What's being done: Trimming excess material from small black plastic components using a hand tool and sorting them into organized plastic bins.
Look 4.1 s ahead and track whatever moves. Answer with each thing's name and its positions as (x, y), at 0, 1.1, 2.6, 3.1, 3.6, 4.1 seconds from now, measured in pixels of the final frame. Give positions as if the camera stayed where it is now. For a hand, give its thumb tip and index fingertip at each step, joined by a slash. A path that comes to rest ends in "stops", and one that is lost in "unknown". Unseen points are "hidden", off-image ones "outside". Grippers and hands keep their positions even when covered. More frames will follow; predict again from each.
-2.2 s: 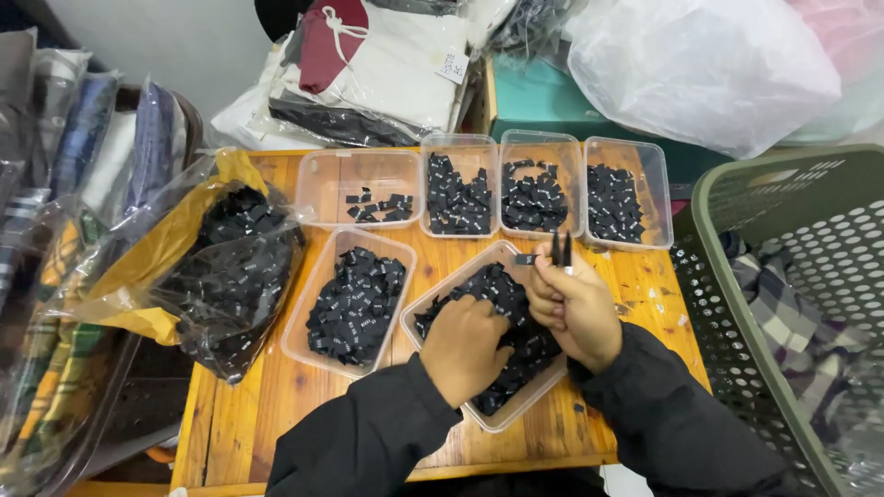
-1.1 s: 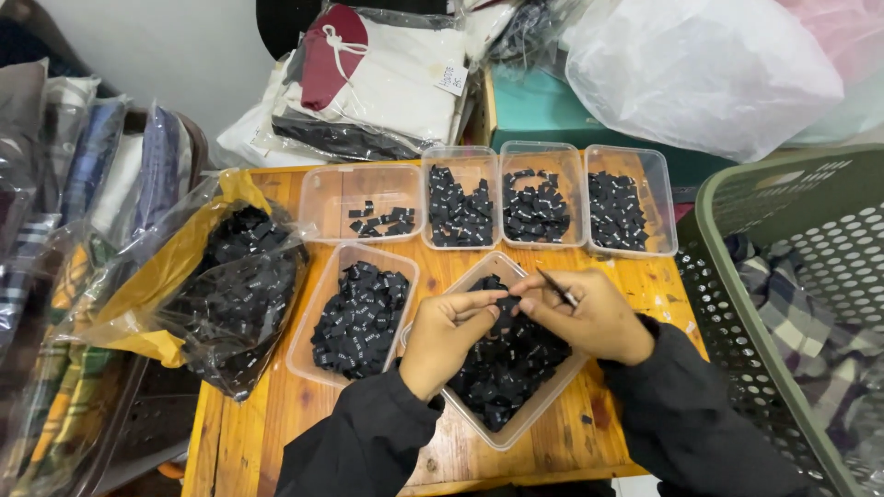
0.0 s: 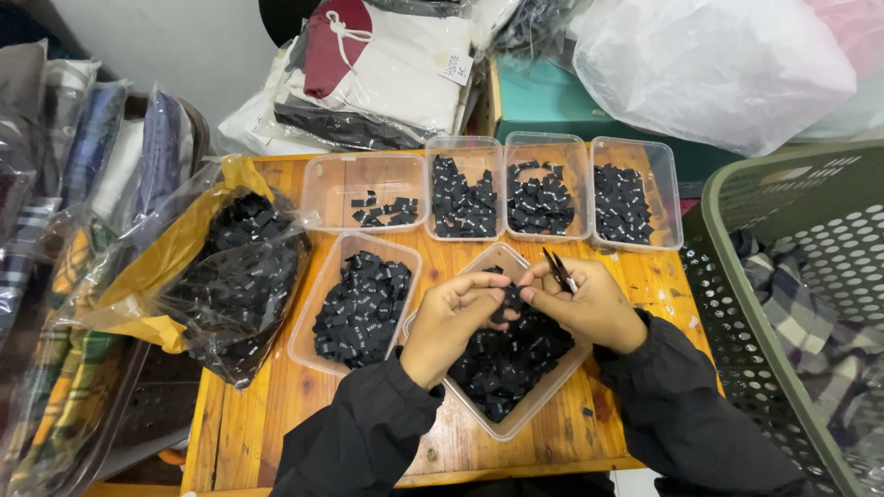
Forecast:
black thread snips: (561, 275) (555, 275) (519, 294) stops
right hand: (526, 292)/(521, 279) (523, 280)/(514, 283) (520, 278)/(526, 319) stops

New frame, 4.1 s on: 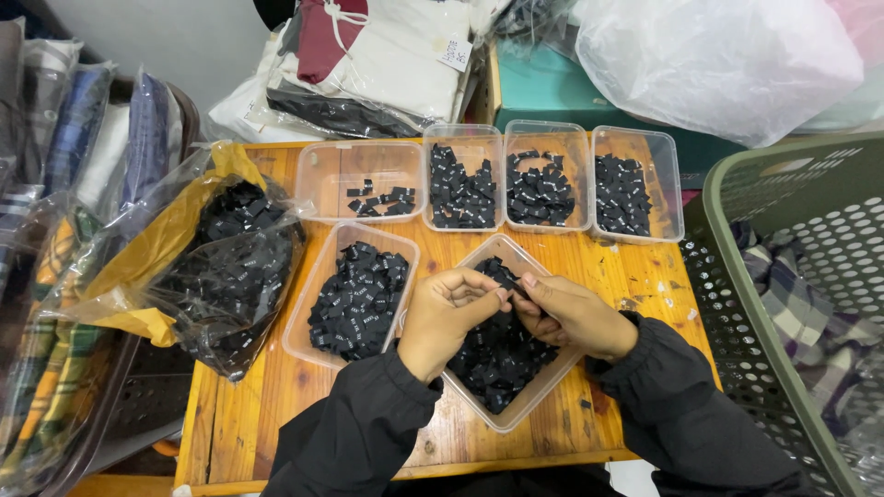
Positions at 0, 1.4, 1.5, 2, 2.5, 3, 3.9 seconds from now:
black thread snips: (518, 287) (547, 269) (551, 262) (491, 196) (456, 175) (513, 311) (548, 262)
small black size label: (507, 293) (506, 287) (508, 285) (465, 205) hidden hidden hidden
small black size label: hidden hidden hidden (501, 300) (497, 298) (493, 295) (502, 277)
left hand: (510, 293)/(505, 287) (485, 277)/(505, 275) (494, 283)/(508, 273) (508, 313)/(511, 278) (496, 288)/(505, 268) (497, 290)/(506, 269) (505, 289)/(504, 276)
right hand: (520, 271)/(533, 315) (518, 278)/(514, 275) (523, 273)/(520, 271) (457, 214)/(460, 206) (426, 189)/(423, 182) (499, 315)/(487, 309) (509, 281)/(513, 266)

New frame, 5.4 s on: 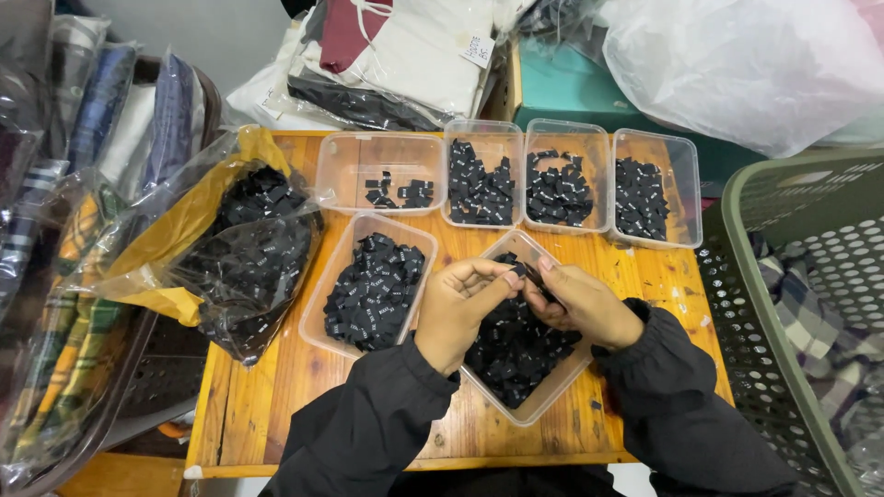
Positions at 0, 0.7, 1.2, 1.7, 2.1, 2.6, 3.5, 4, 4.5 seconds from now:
black thread snips: (539, 282) (536, 281) (536, 281) (537, 281) (556, 269) (568, 260) stops
right hand: (540, 256)/(535, 313) (535, 256)/(542, 312) (537, 256)/(544, 312) (537, 258)/(544, 314) (565, 242)/(533, 288) (537, 268)/(531, 264) (527, 279)/(526, 273) (525, 278)/(522, 276) (532, 278)/(529, 274)

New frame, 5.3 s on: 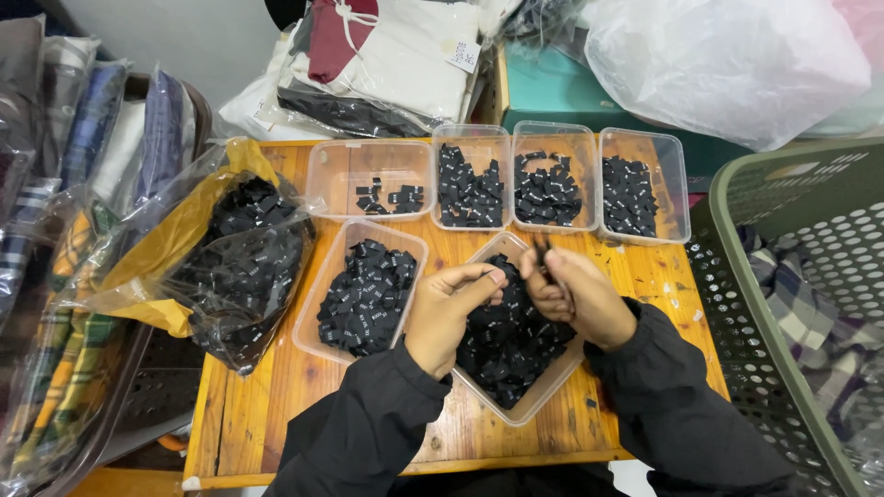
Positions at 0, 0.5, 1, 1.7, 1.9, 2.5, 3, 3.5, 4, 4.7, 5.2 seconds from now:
black thread snips: (547, 261) (524, 284) (522, 279) (522, 278) (549, 247) (569, 242) (587, 219) (592, 189) (546, 279) (555, 270) (551, 276)
clear plastic tub of black labels: (510, 330) (510, 330) (510, 330) (510, 330) (510, 330) (506, 329) (501, 339) (495, 344) stops
small black size label: (504, 279) (502, 269) (504, 270) (505, 269) (505, 268) (524, 251) hidden hidden hidden hidden hidden
left hand: (502, 272)/(501, 267) (499, 263)/(498, 256) (506, 263)/(503, 256) (504, 266)/(499, 260) (492, 266)/(499, 261) (531, 307)/(533, 297) (497, 352)/(497, 365) (505, 308)/(498, 321) (494, 293)/(496, 315) (487, 295)/(506, 285) (491, 304)/(497, 267)
right hand: (547, 251)/(523, 267) (529, 264)/(511, 300) (527, 263)/(518, 301) (526, 261)/(522, 300) (543, 249)/(521, 262) (542, 244)/(539, 243) (555, 234)/(557, 244) (561, 191)/(558, 179) (507, 299)/(504, 285) (514, 287)/(511, 276) (515, 293)/(510, 284)

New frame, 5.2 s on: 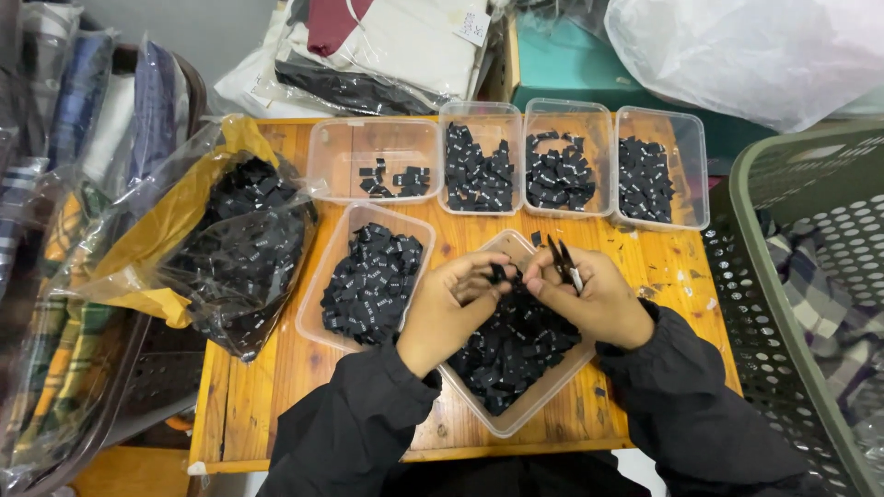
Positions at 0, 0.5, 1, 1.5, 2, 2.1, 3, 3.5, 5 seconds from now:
black thread snips: (566, 265) (565, 264) (565, 270) (559, 276) (570, 260) (570, 262) (555, 280) (557, 273) (525, 279)
left hand: (502, 294)/(508, 255) (488, 308)/(500, 306) (509, 296)/(511, 301) (507, 301)/(509, 320) (511, 291)/(517, 303) (511, 304)/(515, 299) (514, 291)/(526, 289) (522, 307)/(527, 307) (511, 278)/(511, 273)
right hand: (528, 282)/(523, 273) (529, 278)/(524, 271) (526, 281)/(516, 269) (518, 294)/(514, 289) (536, 268)/(532, 266) (535, 271)/(533, 269) (517, 299)/(521, 292) (521, 286)/(520, 288) (526, 265)/(527, 317)

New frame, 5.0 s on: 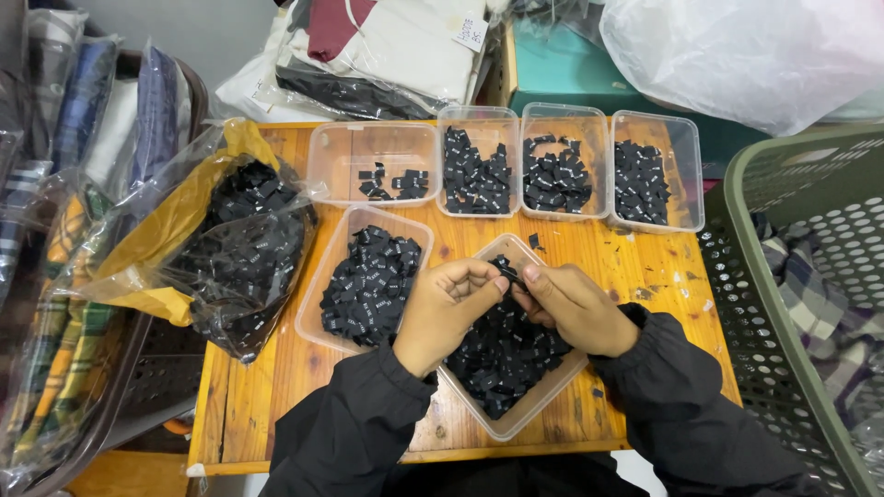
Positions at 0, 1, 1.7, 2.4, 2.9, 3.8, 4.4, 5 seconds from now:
black thread snips: (522, 280) (521, 280) (521, 280) (520, 279) (519, 280) (519, 281) (519, 280) (543, 269)
right hand: (523, 266)/(524, 317) (522, 265)/(533, 313) (522, 263)/(531, 315) (521, 263)/(527, 315) (520, 267)/(532, 313) (521, 264)/(534, 314) (522, 267)/(532, 317) (550, 249)/(521, 291)

